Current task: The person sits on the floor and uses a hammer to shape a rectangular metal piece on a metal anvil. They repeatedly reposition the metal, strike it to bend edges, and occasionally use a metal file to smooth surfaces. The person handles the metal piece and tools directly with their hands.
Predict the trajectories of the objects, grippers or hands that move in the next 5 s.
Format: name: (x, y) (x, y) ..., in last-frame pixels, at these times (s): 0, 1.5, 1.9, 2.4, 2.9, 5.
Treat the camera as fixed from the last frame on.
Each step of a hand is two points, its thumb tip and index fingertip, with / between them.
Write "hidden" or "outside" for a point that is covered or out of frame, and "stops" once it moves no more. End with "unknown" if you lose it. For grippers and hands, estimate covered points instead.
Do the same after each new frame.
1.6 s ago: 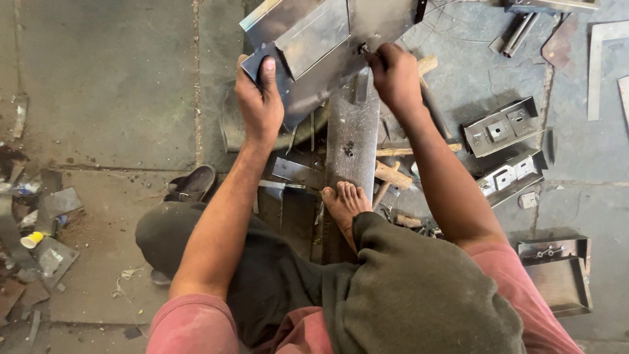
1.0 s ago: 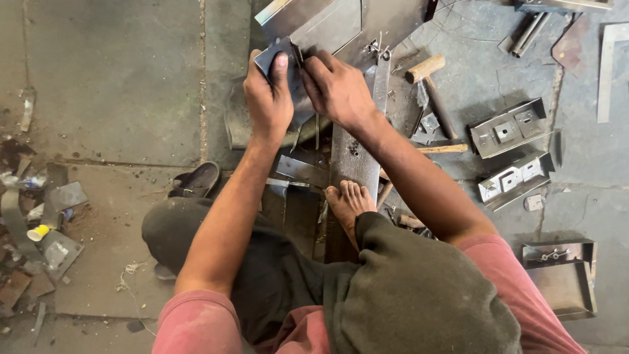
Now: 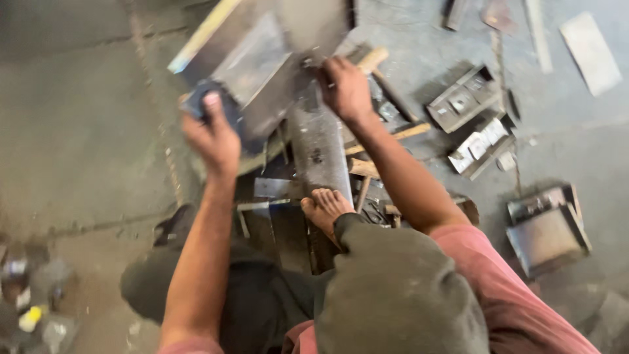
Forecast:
steel door panel with window cutout and lock: (270, 54) (235, 56) (147, 77) (214, 56) (225, 30) hidden
wooden mallet: (365, 177) (365, 177) (365, 177) (365, 177) (368, 180) (345, 84)
flat metal file: (313, 96) hidden (293, 50) (354, 103) (341, 122) hidden
small keys: (313, 64) (547, 225) stops
left hand: (211, 96)/(210, 94) (161, 101)/(156, 86) (53, 115)/(71, 104) (106, 11)/(141, 9) outside unknown
right hand: (315, 70)/(325, 71) (371, 149)/(377, 140) (294, 79)/(306, 65) (349, 110)/(362, 108) (347, 206)/(349, 193) (363, 134)/(370, 130)

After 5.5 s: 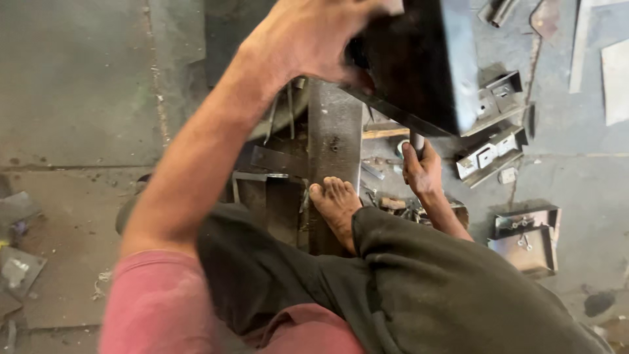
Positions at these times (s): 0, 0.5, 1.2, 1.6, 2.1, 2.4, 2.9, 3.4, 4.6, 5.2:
steel door panel with window cutout and lock: (418, 59) (339, 34) (271, 34) (282, 44) (286, 51) (366, 47) (337, 40) (314, 48) hidden hidden
wooden mallet: (417, 141) (442, 97) (386, 6) (368, 25) (368, 98) (420, 86) (405, 92) (407, 44) (378, 74) (392, 142)
left hand: (369, 72)/(355, 46) outside outside/(292, 4) outside/(298, 8) outside/(292, 13) outside/(357, 7) (295, 10)/outside outside unknown
right hand: (407, 144)/(408, 152) (418, 143)/(418, 154) (380, 33)/(394, 31) (380, 80)/(391, 79) (384, 141)/(391, 139) (406, 137)/(406, 143) (397, 140)/(403, 148) (396, 106)/(402, 101) (386, 132)/(397, 131) (388, 187)/(396, 191)

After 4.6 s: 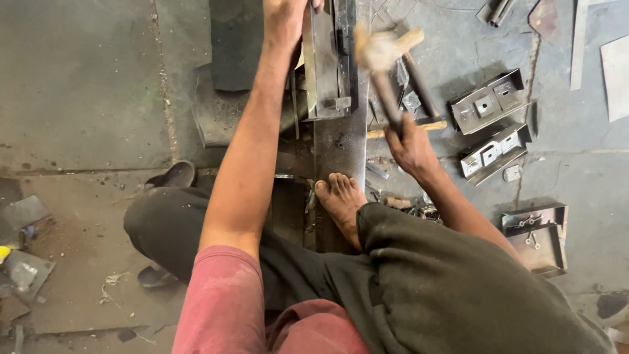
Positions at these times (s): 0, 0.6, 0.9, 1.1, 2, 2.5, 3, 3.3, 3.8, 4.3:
steel door panel with window cutout and lock: hidden hidden (358, 54) (453, 58) outside (572, 70) stops
wooden mallet: (381, 71) (396, 139) (374, 188) (370, 181) stops
wide folded steel sheet: (290, 205) (290, 205) (290, 205) (290, 205) (290, 205) (290, 205) (279, 216) (278, 222) (280, 227) (256, 179)
right hand: (390, 128)/(401, 127) (393, 184)/(401, 188) (379, 190)/(397, 179) (382, 173)/(412, 144) (600, 111)/(583, 110) (414, 141)/(415, 138) (412, 160)/(413, 160) (395, 158)/(396, 157) (391, 170)/(393, 169) (363, 193)/(367, 190)

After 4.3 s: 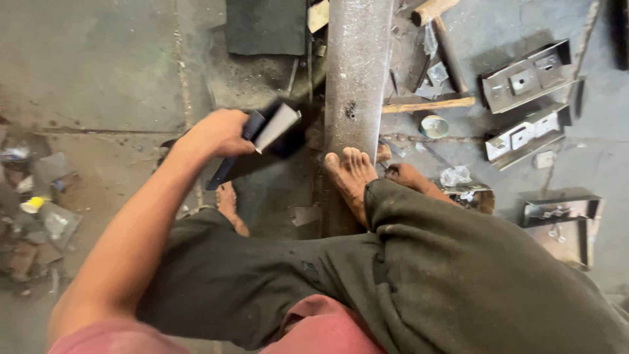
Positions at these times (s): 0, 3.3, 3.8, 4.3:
wooden mallet: (384, 157) (393, 64) (454, 74) (429, 100)
wide folded steel sheet: (254, 143) hidden hidden outside
right hand: (376, 170)/(381, 167) (399, 121)/(417, 116) (426, 128)/(430, 128) (417, 127)/(420, 135)

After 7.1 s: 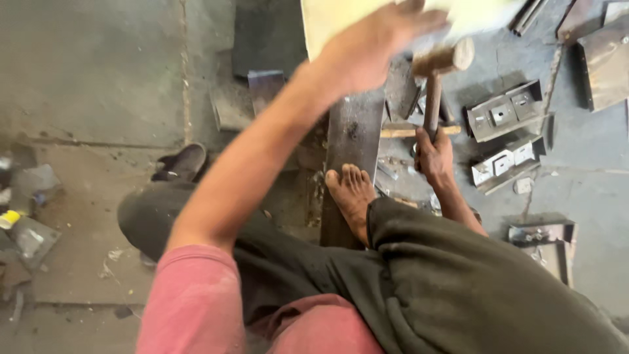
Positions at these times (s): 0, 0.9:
wooden mallet: (436, 81) (421, 29)
wide folded steel sheet: (393, 25) (332, 39)
left hand: (380, 59)/(434, 41) outside
right hand: (418, 129)/(420, 138) (416, 91)/(419, 86)

